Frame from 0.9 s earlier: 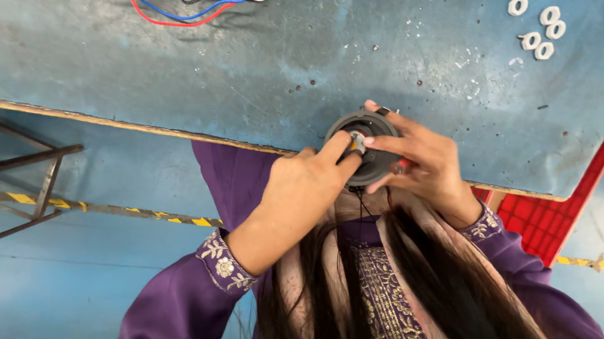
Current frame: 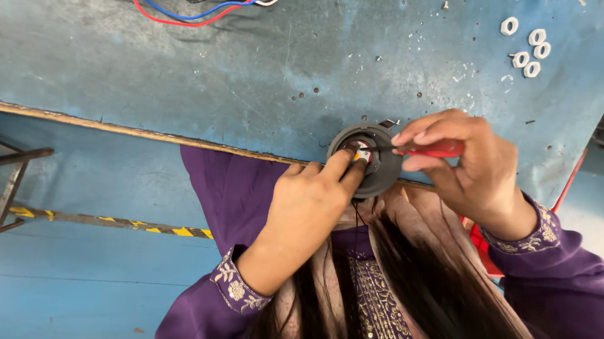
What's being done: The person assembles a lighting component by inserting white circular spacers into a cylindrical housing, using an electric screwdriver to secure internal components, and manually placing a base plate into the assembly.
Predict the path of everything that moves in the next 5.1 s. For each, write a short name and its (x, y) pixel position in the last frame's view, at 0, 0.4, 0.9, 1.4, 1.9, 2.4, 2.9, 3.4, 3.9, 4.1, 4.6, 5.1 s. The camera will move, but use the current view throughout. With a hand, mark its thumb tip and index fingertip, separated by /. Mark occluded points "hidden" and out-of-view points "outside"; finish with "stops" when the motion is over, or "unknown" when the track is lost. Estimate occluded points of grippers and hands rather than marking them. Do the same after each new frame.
red-handled screwdriver: (420, 149) (394, 145) (403, 149) (412, 153) (386, 138) (405, 140) (398, 140) (391, 138) (381, 144) (376, 148) (465, 109) (428, 85)
gray round lamp housing with LED module: (365, 161) (363, 162) (364, 160) (366, 164) (363, 158) (363, 158) (364, 158) (365, 156) (365, 158) (363, 159) (356, 149) (354, 148)
small silver screw: hidden hidden hidden hidden hidden hidden hidden hidden hidden hidden (391, 109) (379, 60)
left hand: (341, 187)/(353, 165) (341, 183)/(352, 164) (342, 185)/(344, 173) (343, 187)/(347, 174) (335, 179)/(345, 162) (337, 180)/(347, 162) (339, 175)/(350, 151) (340, 178)/(350, 159) (340, 185)/(349, 167) (338, 185)/(347, 168) (343, 184)/(346, 154) (342, 180)/(346, 155)
right hand: (402, 155)/(428, 129) (377, 158)/(384, 123) (379, 144)/(382, 134) (378, 156)/(416, 162) (383, 139)/(396, 139) (397, 146)/(416, 145) (386, 144)/(410, 126) (384, 147)/(402, 130) (383, 145)/(395, 132) (385, 148)/(401, 133) (456, 102)/(515, 94) (436, 83)/(460, 77)

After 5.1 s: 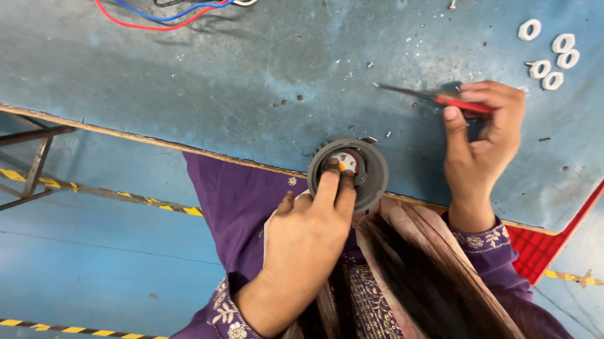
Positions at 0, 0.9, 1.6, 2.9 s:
red-handled screwdriver: (441, 99) (424, 86) stops
small silver screw: (376, 85) (382, 116) (382, 116) outside
left hand: (335, 208)/(339, 182) (330, 211)/(348, 185) (334, 207)/(347, 181) (335, 211)/(353, 191)
right hand: (447, 103)/(476, 98) (482, 162)/(496, 142) (381, 98)/(386, 86) outside

